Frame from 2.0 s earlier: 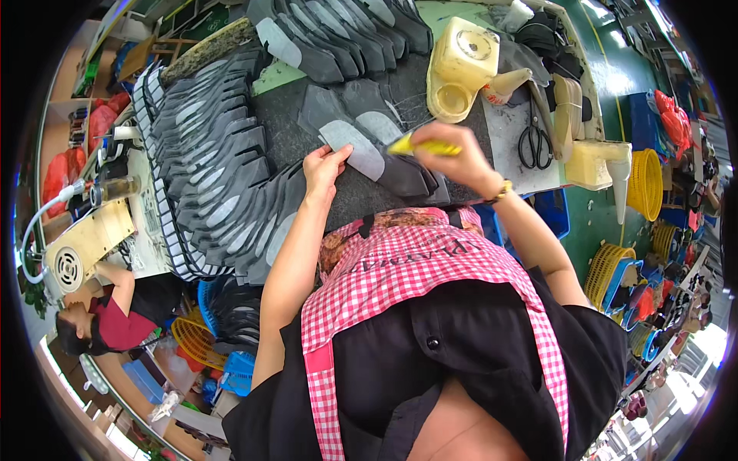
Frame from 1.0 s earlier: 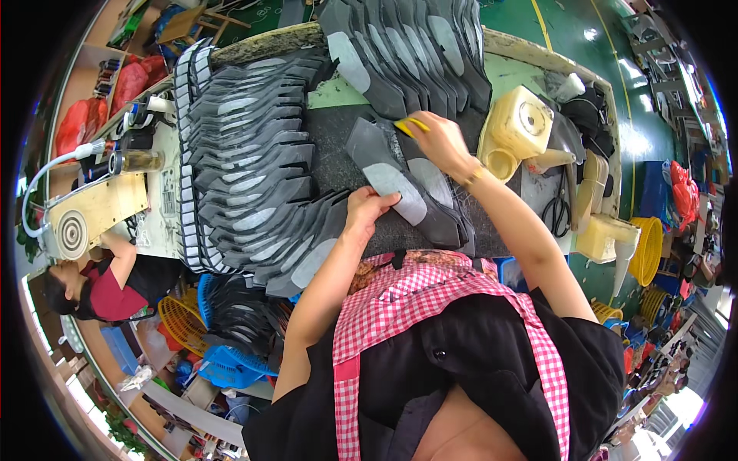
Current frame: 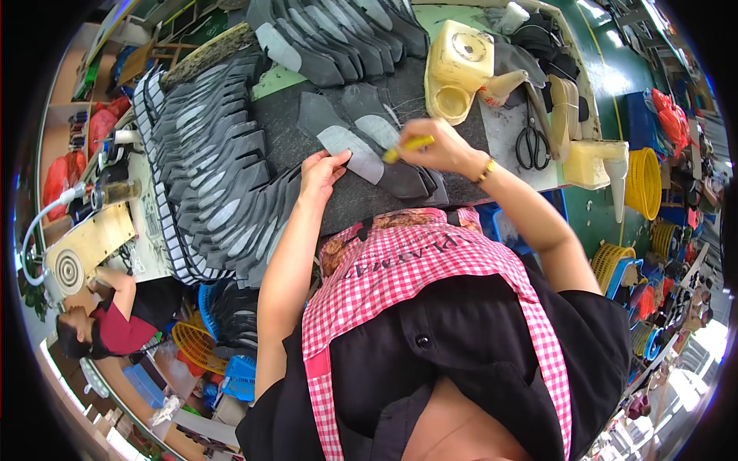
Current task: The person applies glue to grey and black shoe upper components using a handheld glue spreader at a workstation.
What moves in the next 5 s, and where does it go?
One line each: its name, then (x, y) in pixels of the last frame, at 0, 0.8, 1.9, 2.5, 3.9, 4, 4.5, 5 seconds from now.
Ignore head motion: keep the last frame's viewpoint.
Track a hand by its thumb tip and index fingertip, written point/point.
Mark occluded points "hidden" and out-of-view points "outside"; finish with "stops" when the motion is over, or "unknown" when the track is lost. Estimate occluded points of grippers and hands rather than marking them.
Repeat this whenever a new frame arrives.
yellow glue spreader: (407, 146) (386, 142) (464, 108) (362, 96) (400, 128) (408, 140) (403, 102) (398, 115)
grey and black shoe upper piece: (355, 152) (331, 187) (267, 55) stops
grey and black shoe upper piece: (381, 130) (381, 130) (378, 163) (382, 155) (377, 157) (376, 156) (375, 154) (274, 114)
left hand: (347, 152)/(342, 150) (350, 207)/(339, 186) (378, 167)/(374, 158) (379, 163)/(374, 159) (370, 160)/(369, 149) (369, 159)/(369, 150) (373, 160)/(377, 147) (271, 121)/(267, 103)
right hand: (403, 155)/(410, 150) (384, 140)/(387, 139) (463, 108)/(461, 100) (364, 100)/(356, 94) (401, 135)/(396, 128) (412, 144)/(408, 137) (404, 102)/(403, 104) (396, 113)/(397, 113)

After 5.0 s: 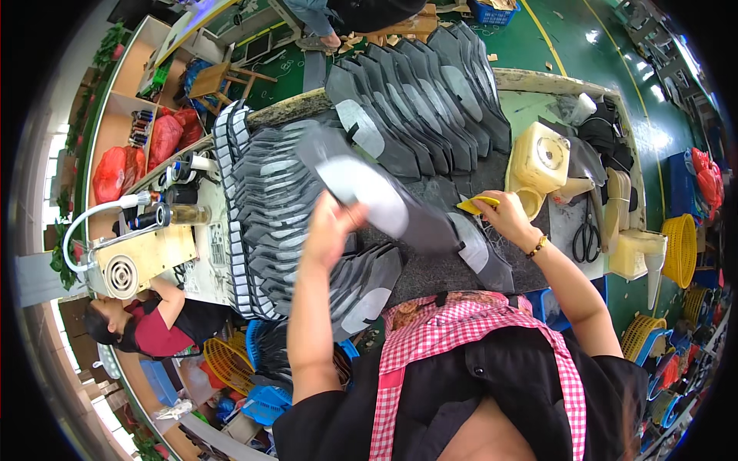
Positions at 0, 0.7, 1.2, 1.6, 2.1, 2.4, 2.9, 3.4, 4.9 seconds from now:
yellow glue spreader: (476, 204) (480, 218) (501, 238) (497, 214) (472, 195) (470, 199) (487, 200) (504, 245) (516, 269)
grey and black shoe upper piece: (370, 195) (351, 134) (351, 134) (351, 134) (351, 134) (351, 134) hidden hidden hidden
grey and black shoe upper piece: (473, 241) (469, 237) (467, 236) (465, 236) (458, 237) (435, 257) (339, 153) stops
grey and black shoe upper piece: hidden hidden hidden hidden hidden (457, 226) (457, 226) (471, 238) (465, 254)
left hand: (369, 203)/(362, 180) (465, 239)/(452, 237) (457, 227)/(440, 221) (457, 229)/(444, 229) (459, 234)/(454, 223) (454, 275)/(446, 250) (328, 149)/(304, 144) (452, 219)/(448, 218) (449, 242)/(436, 249)
right hand: (476, 203)/(475, 201) (485, 223)/(479, 215) (501, 241)/(501, 235) (500, 216)/(497, 211) (472, 195)/(476, 194) (472, 196)/(475, 197) (489, 200)/(489, 196) (506, 246)/(505, 242) (516, 274)/(514, 269)

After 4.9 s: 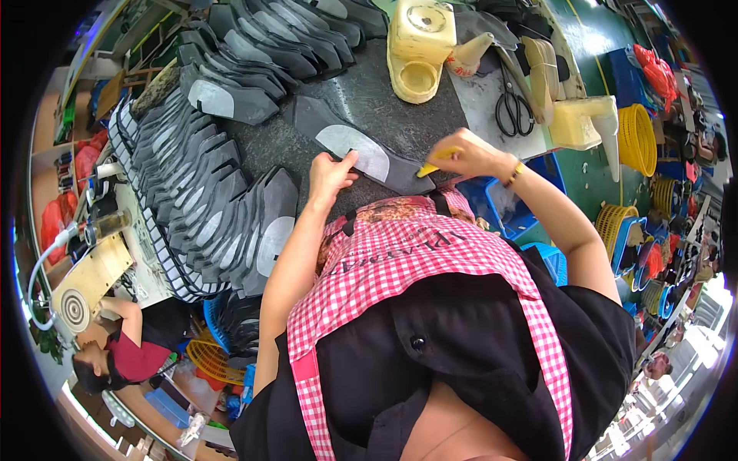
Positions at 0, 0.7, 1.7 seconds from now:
yellow glue spreader: (437, 161) (418, 73) (445, 74)
grey and black shoe upper piece: (357, 150) (343, 158) (242, 93)
left hand: (355, 151)/(344, 163) (365, 165)/(356, 159) (254, 105)/(252, 101)
right hand: (439, 166)/(436, 162) (420, 71)/(421, 66) (331, 45)/(329, 15)

